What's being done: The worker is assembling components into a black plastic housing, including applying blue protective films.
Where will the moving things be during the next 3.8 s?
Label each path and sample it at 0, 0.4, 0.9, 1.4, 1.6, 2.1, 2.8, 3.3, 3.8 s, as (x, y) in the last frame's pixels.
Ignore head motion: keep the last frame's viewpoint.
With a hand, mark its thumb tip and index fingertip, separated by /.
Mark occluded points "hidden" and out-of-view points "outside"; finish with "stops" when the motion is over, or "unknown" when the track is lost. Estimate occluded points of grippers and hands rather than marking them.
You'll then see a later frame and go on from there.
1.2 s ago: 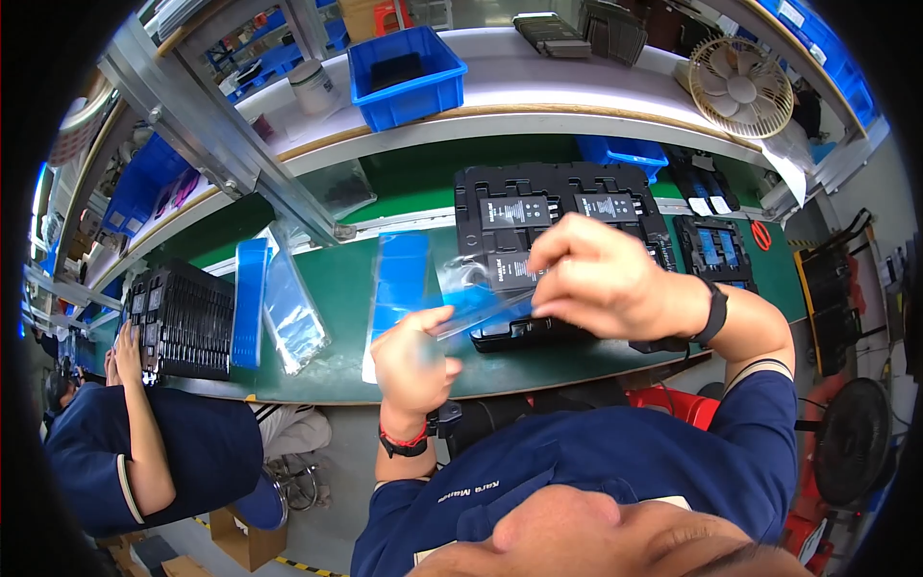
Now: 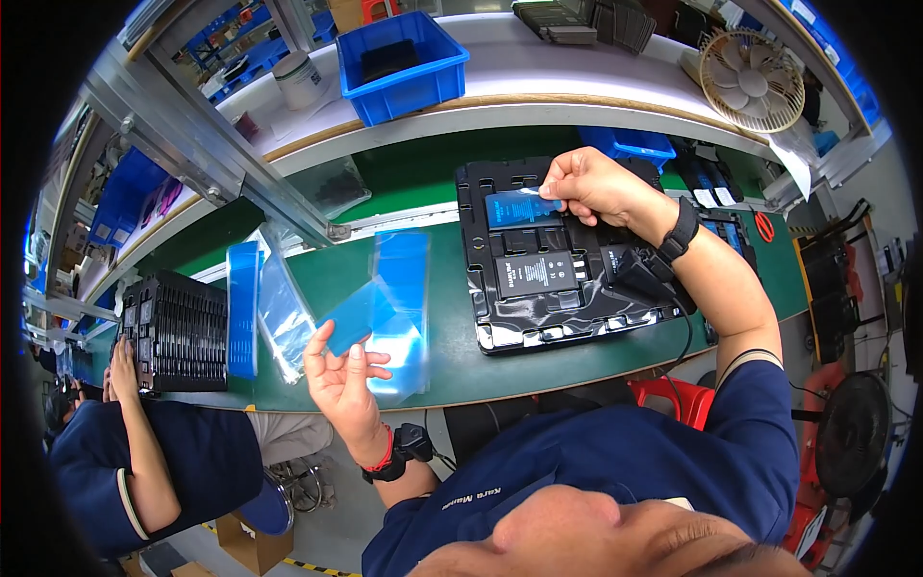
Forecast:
blue protective film: hidden (359, 314) (416, 316) (497, 333) (512, 331) (523, 332) (544, 269) (536, 269) (535, 270)
clear plastic backing sheet: hidden (384, 317) (437, 339) (508, 355) (521, 366) (531, 413) (514, 424) stops
right hand: (542, 191)/(552, 195) (540, 195)/(549, 199) (543, 195)/(557, 165) (536, 346)/(524, 327) (556, 329)/(549, 324) (569, 361)/(561, 347) (565, 249)/(576, 252) (555, 248)/(568, 250) (554, 250)/(569, 251)

